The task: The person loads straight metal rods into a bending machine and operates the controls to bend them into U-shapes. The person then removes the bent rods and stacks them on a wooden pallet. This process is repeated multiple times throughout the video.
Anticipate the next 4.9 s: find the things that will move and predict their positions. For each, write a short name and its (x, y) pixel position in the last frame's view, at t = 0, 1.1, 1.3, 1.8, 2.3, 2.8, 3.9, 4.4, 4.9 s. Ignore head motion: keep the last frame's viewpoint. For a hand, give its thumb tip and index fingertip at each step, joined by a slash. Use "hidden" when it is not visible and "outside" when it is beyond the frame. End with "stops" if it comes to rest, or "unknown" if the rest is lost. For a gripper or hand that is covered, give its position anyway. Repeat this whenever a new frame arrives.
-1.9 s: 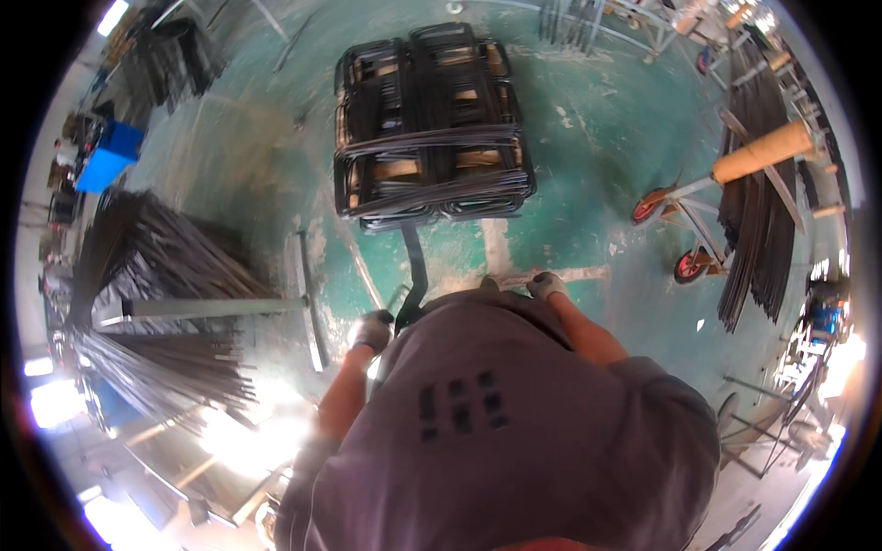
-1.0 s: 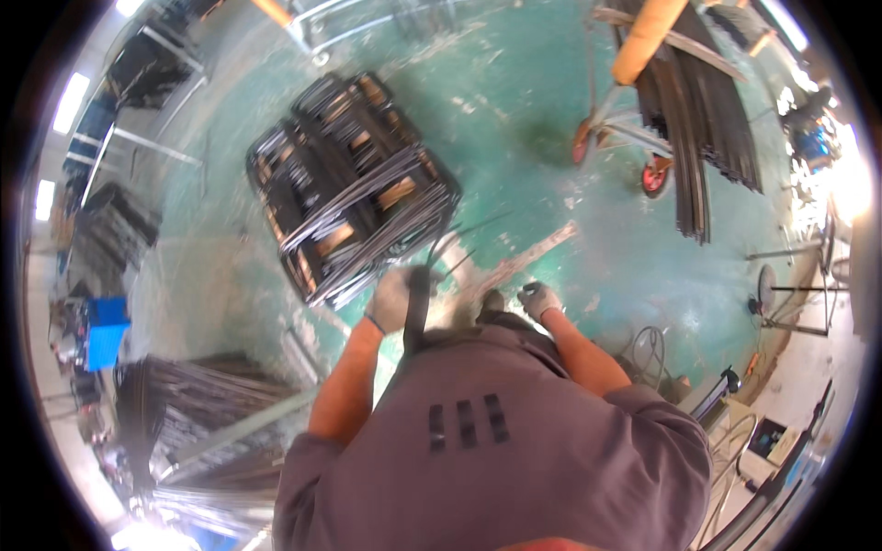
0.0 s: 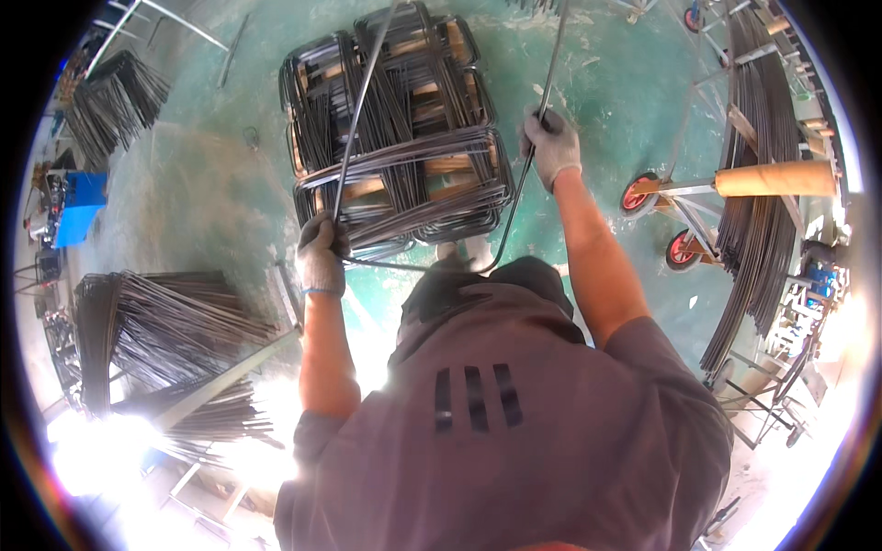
long U-shaped metal rod: (393, 266) (298, 262) (286, 262) (304, 218) (313, 214) stops
bundle of short U-shaped metal rods: (571, 1) (571, 1) (571, 1) (571, 1) (571, 1) (571, 1) (571, 1) outside outside
left hand: (324, 218)/(330, 215) (309, 253)/(310, 253) (294, 249)/(285, 253) (329, 241)/(315, 231) (466, 232)/(461, 229) (561, 107)/(554, 106) outside outside outside
right hand: (529, 119)/(526, 116) (519, 152)/(519, 154) (494, 181)/(493, 181) (452, 210)/(456, 207) (518, 203)/(517, 208) (616, 120)/(612, 124) outside outside outside

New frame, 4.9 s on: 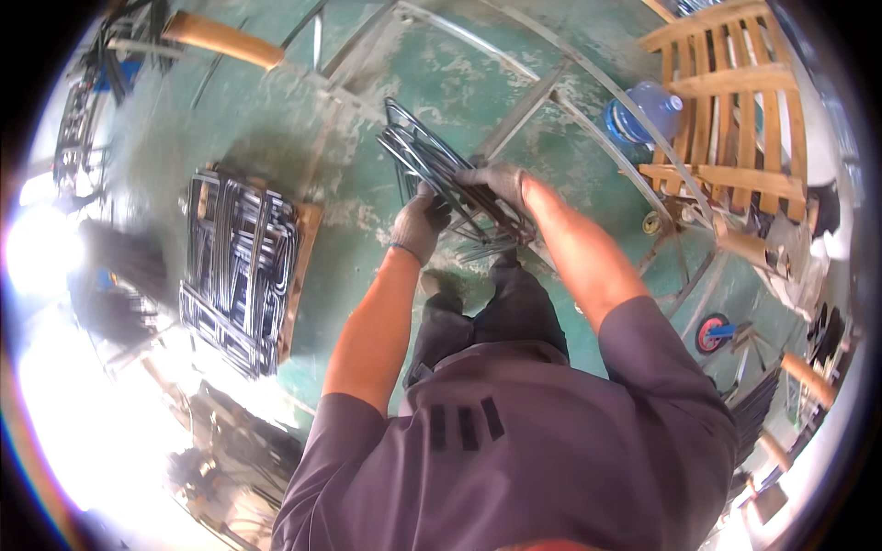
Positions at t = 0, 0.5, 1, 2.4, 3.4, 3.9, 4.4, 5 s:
bundle of short U-shaped metal rods: (448, 179) (422, 242) (444, 240) stops
left hand: (423, 188)/(441, 192) (407, 268)/(409, 254) (421, 285)/(425, 274) (419, 288)/(420, 280) (422, 298)/(425, 283) stops
right hand: (460, 177)/(460, 192) (421, 281)/(415, 266) (437, 283)/(438, 279) (439, 304)/(443, 289) (450, 304)/(455, 290) (446, 302)/(453, 285) (447, 293)/(457, 285) (453, 281)/(462, 279)

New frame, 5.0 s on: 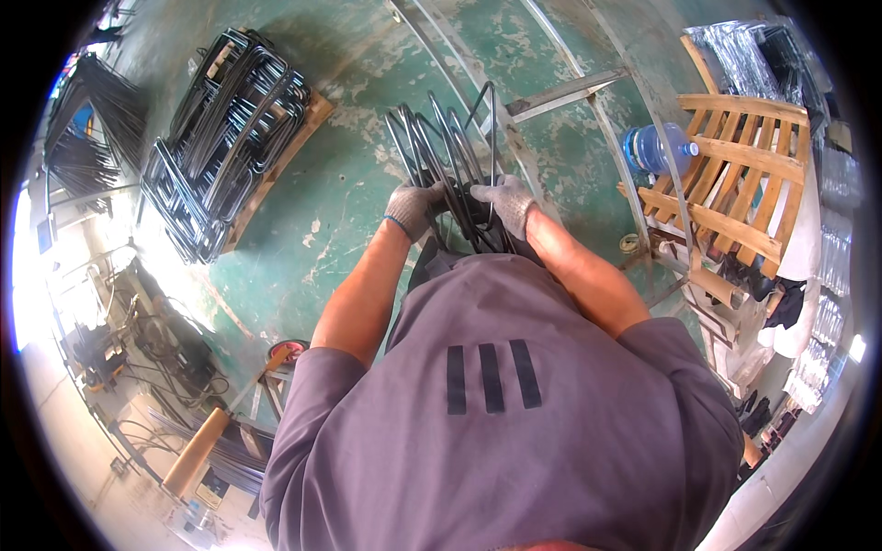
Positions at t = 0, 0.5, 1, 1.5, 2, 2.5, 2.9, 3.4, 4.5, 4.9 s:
bundle of short U-shaped metal rods: (452, 172) (452, 171) (452, 172) (453, 171) (453, 172) (453, 173) (454, 174) (455, 175) (445, 164) (459, 142)
left hand: (442, 182)/(449, 179) (443, 181)/(449, 176) (445, 181)/(451, 177) (445, 181)/(451, 176) (444, 183)/(450, 177) (445, 184)/(450, 176) (446, 184)/(452, 179) (447, 185)/(453, 182) (441, 173)/(467, 167) (447, 152)/(473, 137)
right hand: (472, 187)/(475, 193) (473, 189)/(479, 190) (476, 191)/(481, 190) (475, 190)/(478, 191) (475, 190)/(480, 190) (475, 192)/(476, 192) (475, 192)/(476, 193) (476, 195)/(477, 189) (497, 226)/(490, 205) (481, 234)/(485, 192)

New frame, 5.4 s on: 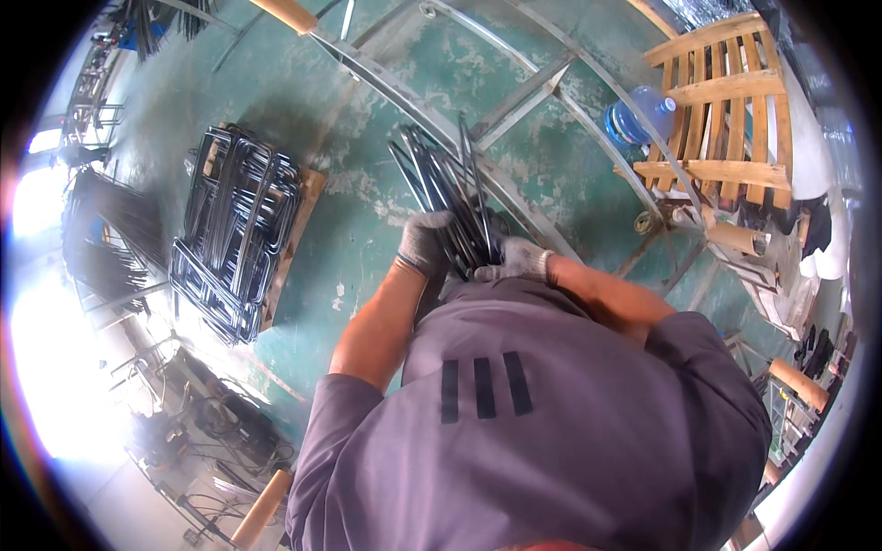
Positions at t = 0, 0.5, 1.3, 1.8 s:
bundle of short U-shaped metal rods: (448, 196) (403, 174) (438, 106) (431, 118)
left hand: (448, 214)/(477, 195) (419, 203)/(429, 202) (471, 128)/(482, 131) (442, 186)/(434, 188)
right hand: (476, 275)/(475, 248) (443, 231)/(459, 218) (472, 156)/(488, 130) (471, 137)/(488, 108)

